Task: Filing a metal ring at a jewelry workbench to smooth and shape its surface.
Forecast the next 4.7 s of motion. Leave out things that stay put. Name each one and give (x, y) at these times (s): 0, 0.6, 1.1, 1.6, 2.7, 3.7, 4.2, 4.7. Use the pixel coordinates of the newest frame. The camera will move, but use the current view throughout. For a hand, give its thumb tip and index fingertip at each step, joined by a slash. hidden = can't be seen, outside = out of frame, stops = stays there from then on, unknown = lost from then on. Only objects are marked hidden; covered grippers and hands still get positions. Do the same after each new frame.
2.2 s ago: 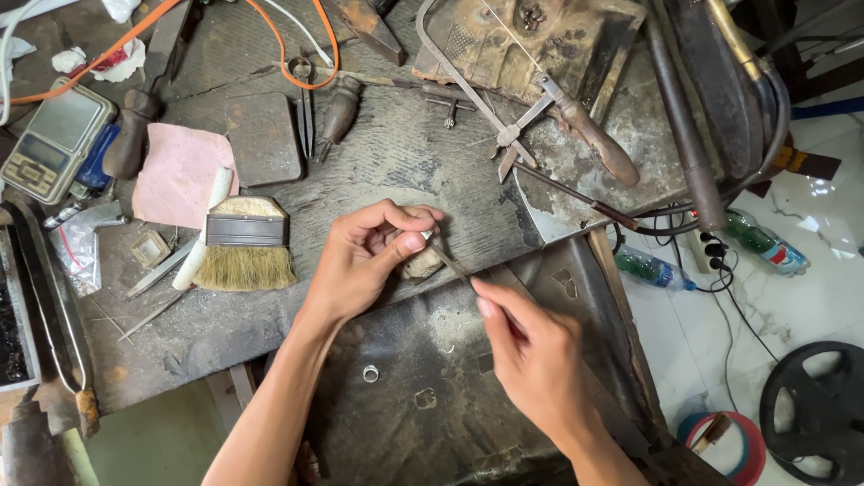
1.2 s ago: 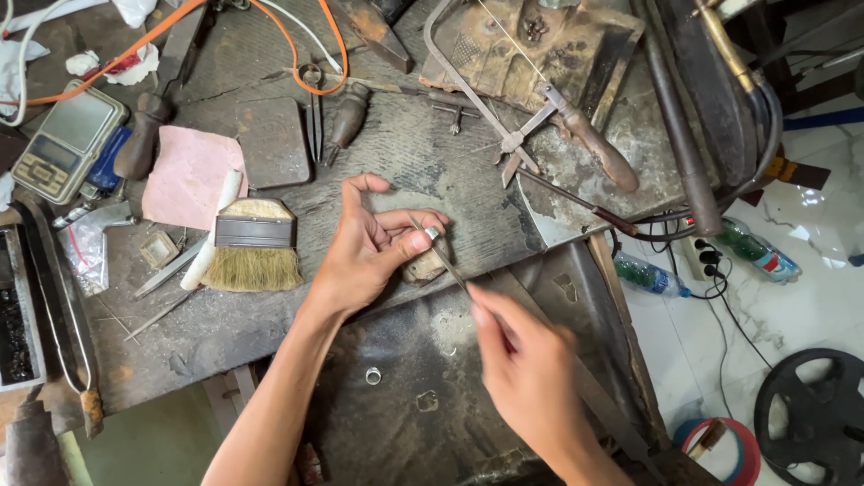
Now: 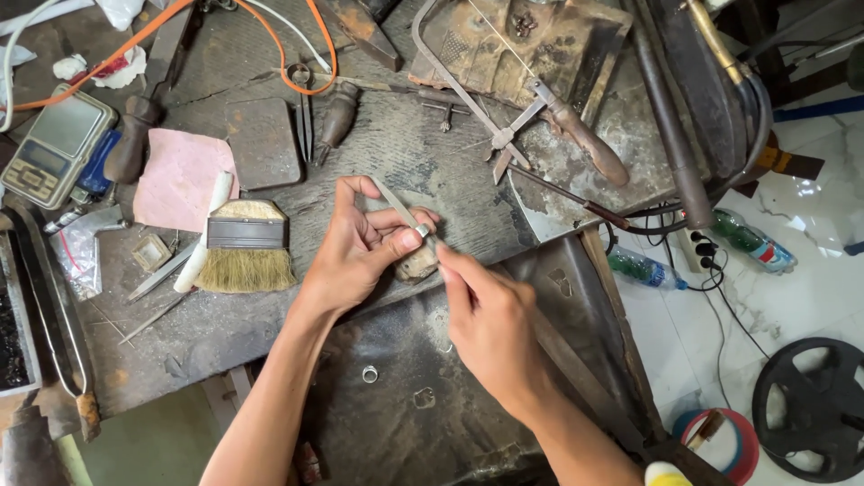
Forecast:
small metal file with red handle: (429, 240) (431, 242) (438, 256) (441, 262) (473, 300) (473, 295) stops
right hand: (446, 268)/(440, 245) (452, 275)/(442, 242) (460, 291)/(449, 261) (459, 299)/(450, 270) (495, 342)/(487, 312) (494, 337)/(486, 308) (493, 335)/(486, 307) (489, 334)/(481, 301)

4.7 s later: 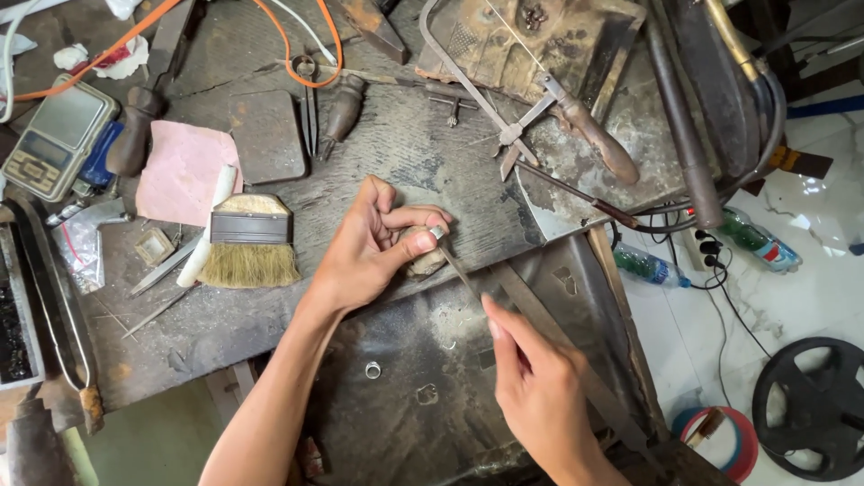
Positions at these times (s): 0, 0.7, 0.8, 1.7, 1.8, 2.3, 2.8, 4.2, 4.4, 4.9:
small metal file with red handle: (474, 290) (441, 242) (454, 272) (449, 273) (469, 301) (466, 295) (454, 274) (452, 254) (453, 259) (469, 281)
right hand: (495, 332)/(487, 299) (459, 274)/(451, 247) (478, 314)/(461, 282) (468, 313)/(455, 281) (486, 338)/(473, 308) (480, 336)/(470, 304) (467, 319)/(462, 285) (473, 286)/(462, 259) (470, 297)/(461, 269) (482, 325)/(476, 295)

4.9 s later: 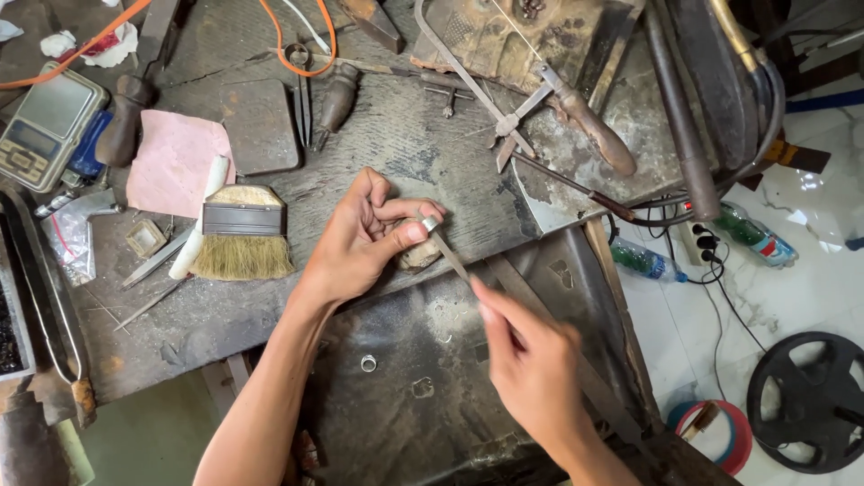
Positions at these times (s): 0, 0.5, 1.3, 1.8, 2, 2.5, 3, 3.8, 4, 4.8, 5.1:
small metal file with red handle: (464, 274) (470, 285) (441, 241) (444, 243) (471, 276) (468, 269) (456, 253) (475, 288) (440, 230) (457, 254) (474, 283)
right hand: (477, 318)/(471, 288) (488, 326)/(479, 295) (460, 273)/(445, 251) (462, 279)/(457, 248) (485, 319)/(482, 288) (482, 305)/(477, 278) (472, 290)/(466, 262) (495, 330)/(487, 296) (459, 264)/(441, 238) (480, 295)/(466, 262) (497, 322)/(481, 294)

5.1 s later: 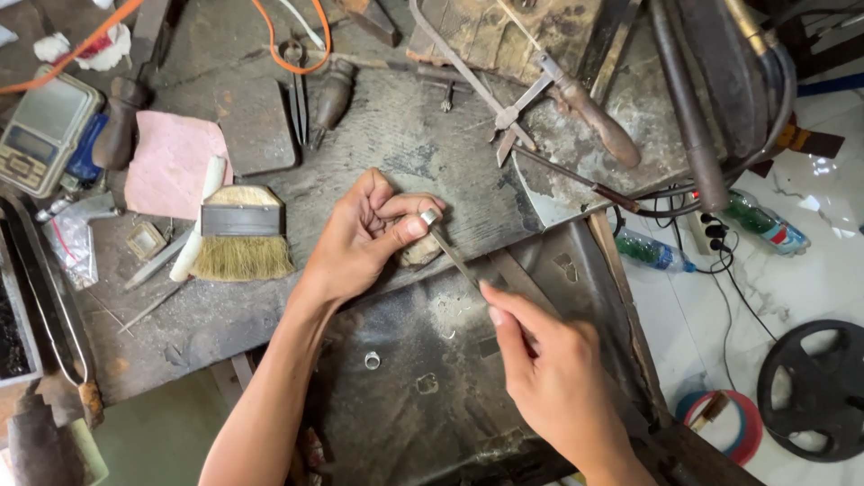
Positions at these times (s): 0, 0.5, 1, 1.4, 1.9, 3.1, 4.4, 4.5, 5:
silver metal ring: (429, 217) (429, 218) (429, 220) (430, 219) (429, 219) (425, 217) (448, 272) (454, 274) (441, 274)
small metal file with red handle: (473, 279) (470, 278) (451, 252) (462, 263) (442, 236) (509, 274) (423, 184) stops
left hand: (422, 223)/(378, 212) (421, 224)/(378, 213) (421, 227)/(379, 215) (421, 224)/(380, 214) (426, 226)/(385, 209) (417, 223)/(386, 212) (434, 278)/(413, 242) (391, 247)/(386, 240) (431, 284)/(438, 266)
right hand: (496, 318)/(479, 290) (490, 319)/(478, 288) (468, 299)/(457, 258) (479, 303)/(468, 272) (463, 267)/(444, 241) (535, 318)/(526, 289) (478, 266)/(442, 241) (478, 273)/(447, 244) (449, 295)/(435, 242)

